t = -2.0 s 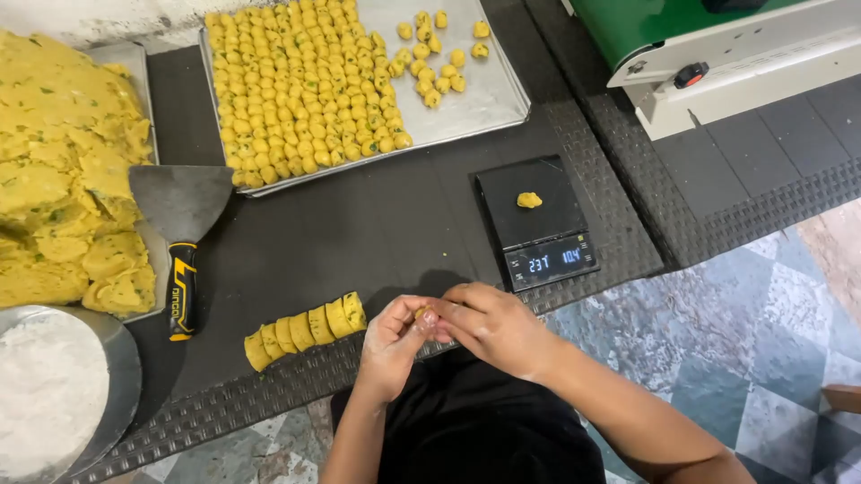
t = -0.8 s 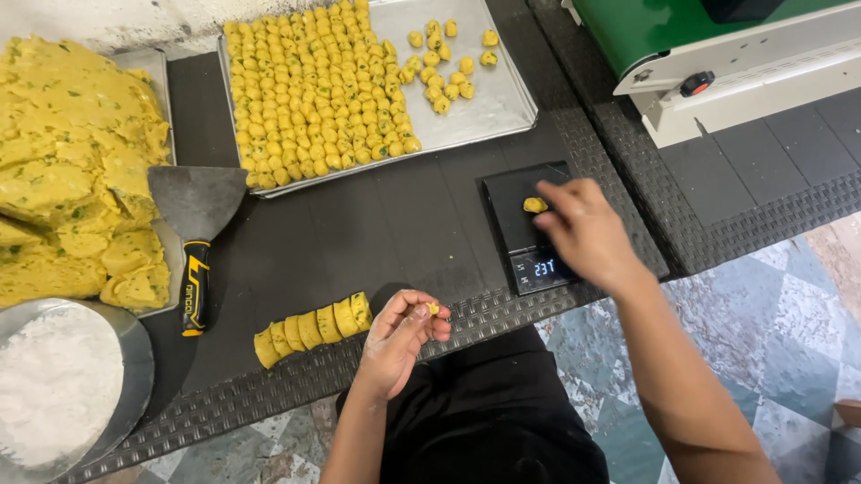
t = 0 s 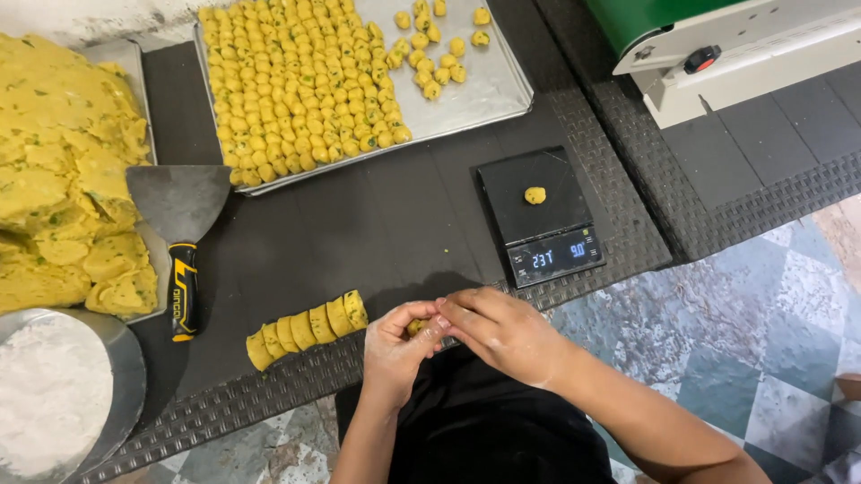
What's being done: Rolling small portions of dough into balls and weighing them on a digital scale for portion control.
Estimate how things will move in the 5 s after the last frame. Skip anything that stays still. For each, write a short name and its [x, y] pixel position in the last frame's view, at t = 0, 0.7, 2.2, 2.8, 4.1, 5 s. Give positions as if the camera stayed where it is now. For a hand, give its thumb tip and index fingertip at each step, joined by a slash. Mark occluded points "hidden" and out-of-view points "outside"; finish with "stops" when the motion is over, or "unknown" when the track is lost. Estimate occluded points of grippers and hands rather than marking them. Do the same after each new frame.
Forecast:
small yellow dough portion: [535, 195] [535, 195] [549, 206] [547, 216] hidden [504, 205]
small yellow dough scrap: [417, 327] [414, 315] hidden hidden [430, 270] [419, 299]
left hand: [447, 320]/[445, 311] [404, 302]/[412, 313] [429, 295]/[432, 258] [341, 303]/[425, 268] [427, 280]/[428, 258] [343, 283]/[374, 333]
right hand: [447, 332]/[440, 305] [579, 210]/[563, 204] [539, 236]/[529, 207] [395, 431]/[386, 314] [531, 218]/[530, 207] [490, 215]/[475, 196]

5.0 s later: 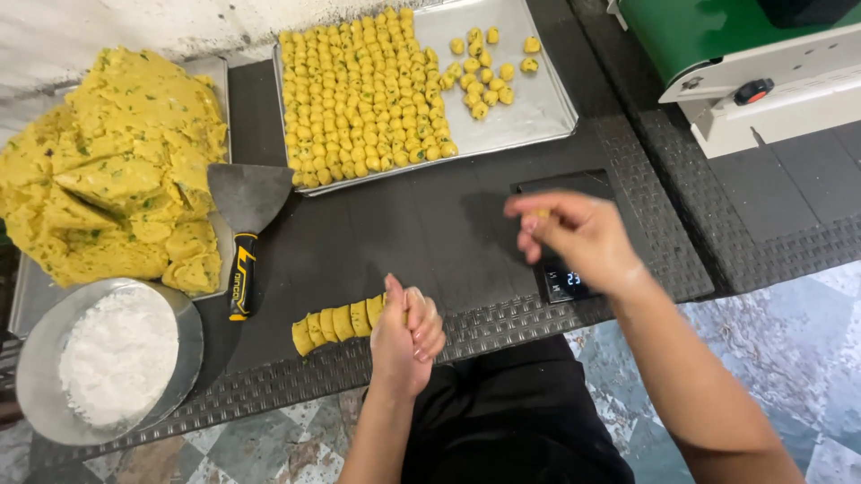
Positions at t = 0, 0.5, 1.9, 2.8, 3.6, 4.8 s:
small yellow dough portion: [542, 215] [510, 131] hidden hidden hidden hidden
small yellow dough scrap: [454, 299] [446, 315] [377, 351] [408, 318] [449, 334] hidden
herb-flecked yellow dough piece: [393, 305] [393, 305] [426, 306] hidden [567, 206] hidden
small yellow dough portion: hidden hidden hidden [431, 291] [468, 321] hidden
left hand: [385, 277]/[409, 326] [438, 301]/[459, 291] [418, 336]/[398, 296] [447, 307]/[434, 281] [483, 324]/[485, 317] [466, 287]/[452, 261]
right hand: [528, 224]/[515, 205] [539, 157]/[529, 136] [423, 320]/[419, 298] [554, 230]/[562, 211] [491, 319]/[483, 316] [542, 242]/[520, 245]

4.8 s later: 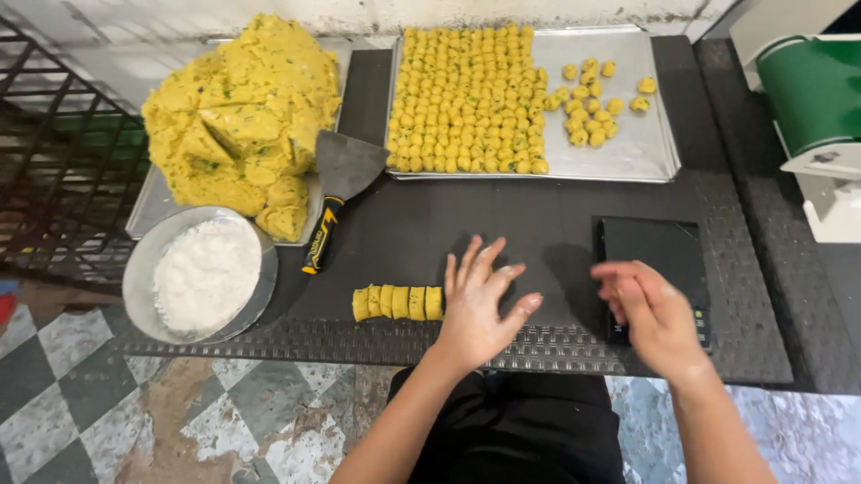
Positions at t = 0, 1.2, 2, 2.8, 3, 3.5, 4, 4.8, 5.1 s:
small yellow dough scrap: hidden [491, 270] hidden [489, 272] [501, 281] [492, 289] [483, 298] [463, 312] [456, 318]
herb-flecked yellow dough piece: hidden [511, 345] [649, 195] [635, 129] stops
small yellow dough portion: hidden [505, 276] [503, 279] [519, 272] [536, 283] [551, 303] [572, 298] [654, 271] [654, 271]
left hand: [535, 298]/[524, 271] [438, 275]/[530, 275] [494, 291]/[507, 263] [499, 283]/[500, 265] [508, 293]/[500, 266] [532, 320]/[534, 300] [491, 309]/[488, 295] [442, 291]/[443, 302] [481, 317]/[471, 330]
right hand: [623, 276]/[596, 274] [483, 379]/[471, 327] [616, 232]/[629, 190] [513, 282]/[509, 256] [523, 297]/[524, 272] [526, 311]/[529, 302] [553, 315]/[553, 306] [715, 263]/[720, 262] [675, 278]/[669, 252]

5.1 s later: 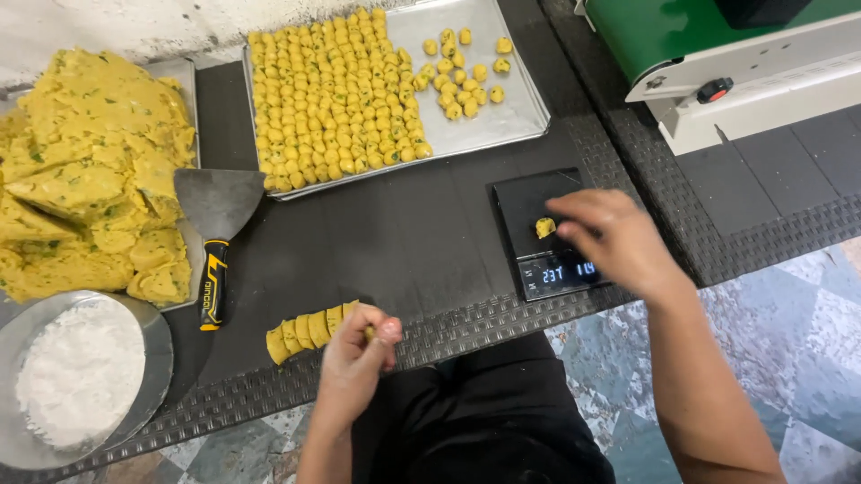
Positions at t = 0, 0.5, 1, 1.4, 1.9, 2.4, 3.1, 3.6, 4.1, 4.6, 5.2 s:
small yellow dough scrap: [370, 332] [432, 314] [416, 300] [410, 320] [403, 349] hidden hidden hidden hidden hidden hidden
small yellow dough portion: [545, 227] [476, 297] [516, 283] [534, 248] [554, 209] [538, 207] [509, 151] [490, 113] stops
herb-flecked yellow dough piece: [351, 313] [351, 313] [351, 313] [351, 313] [351, 313] [351, 313] [365, 322] [426, 309] [452, 317] [545, 212] [545, 212]
small yellow dough portion: hidden hidden hidden hidden hidden hidden hidden hidden [437, 333] [412, 296] [414, 296]
left hand: [395, 323]/[389, 339] [471, 305]/[462, 285] [415, 302]/[415, 296] [328, 326]/[323, 340] [426, 346]/[433, 352] [392, 378]/[413, 374] [380, 332]/[366, 308] [435, 320]/[424, 294] [453, 332]/[446, 311] [412, 307]/[412, 283] [410, 311]/[392, 321]
right hand: [562, 229]/[551, 206] [468, 303]/[462, 286] [496, 292]/[490, 281] [590, 229]/[553, 219] [641, 195]/[639, 174] [538, 211]/[536, 201] [490, 288]/[509, 305] [432, 316]/[427, 302] [448, 325]/[440, 317] [589, 202]/[585, 178] [571, 223]/[555, 200]

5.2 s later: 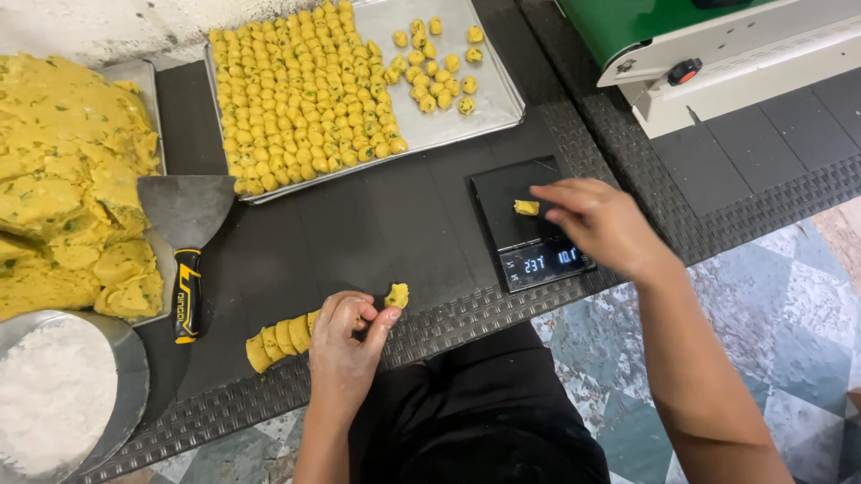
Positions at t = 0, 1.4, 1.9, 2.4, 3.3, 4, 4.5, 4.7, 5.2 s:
small yellow dough scrap: hidden [347, 324] [346, 329] [360, 333] [387, 341] [364, 342] [398, 343] [396, 345] [399, 351]
small yellow dough portion: [397, 296] [397, 296] [397, 296] [397, 296] [420, 296] [517, 248] [533, 200] stops
small yellow dough scrap: hidden hidden hidden hidden hidden [386, 318] [430, 322] [422, 328] [422, 339]
left hand: [393, 312]/[375, 323] [340, 318]/[348, 318] [365, 323]/[367, 318] [329, 323]/[346, 351] [417, 319]/[410, 299] [398, 326]/[390, 311] [435, 334]/[432, 312] [433, 336]/[434, 325] [439, 346]/[437, 332]
right hand: [551, 214]/[534, 191] [577, 204]/[561, 246] [599, 176]/[590, 159] [510, 205]/[508, 192] [419, 311]/[404, 275] [506, 253]/[498, 257] [437, 332]/[429, 310] [435, 339]/[426, 320] [437, 345]/[428, 335]

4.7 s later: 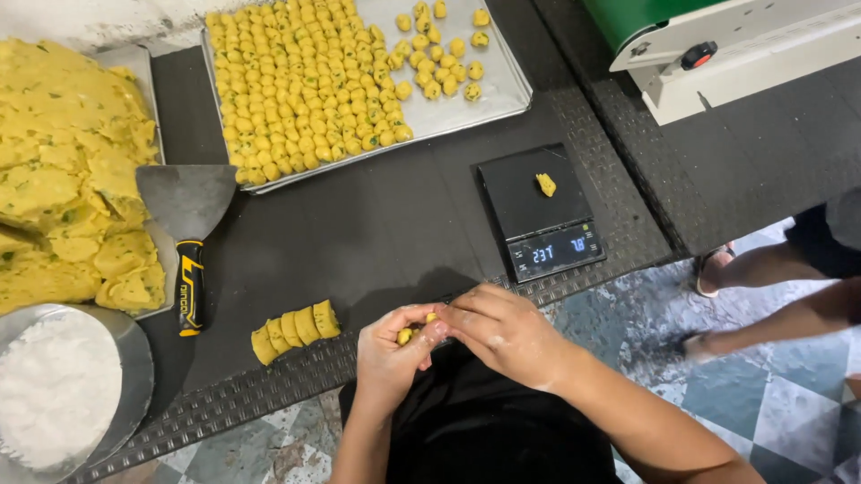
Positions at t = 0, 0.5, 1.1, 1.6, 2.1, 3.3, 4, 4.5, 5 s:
small yellow dough scrap: [405, 335] [408, 340] [383, 331] [384, 328] [380, 330] [398, 321] [394, 320] hidden hidden
small yellow dough portion: [545, 184] [545, 184] [546, 186] [556, 131] [548, 150] [542, 183] [547, 180] [524, 203] hidden
small yellow dough scrap: [432, 317] [432, 328] [406, 313] [405, 311] [401, 314] hidden [404, 309] [416, 297] [408, 278]
left hand: [442, 325]/[443, 314] [449, 335]/[446, 321] [411, 317]/[415, 308] [408, 313]/[416, 306] [405, 316]/[412, 308] [423, 308]/[430, 300] [422, 310]/[419, 313] [407, 297]/[420, 293] [419, 289]/[403, 264]
right hand: [446, 329]/[436, 308] [449, 334]/[439, 324] [581, 189]/[548, 176] [591, 142]/[603, 146] [564, 144]/[555, 142] [574, 181]/[544, 174] [538, 204]/[550, 176] [528, 214]/[532, 205] [494, 238]/[493, 286]

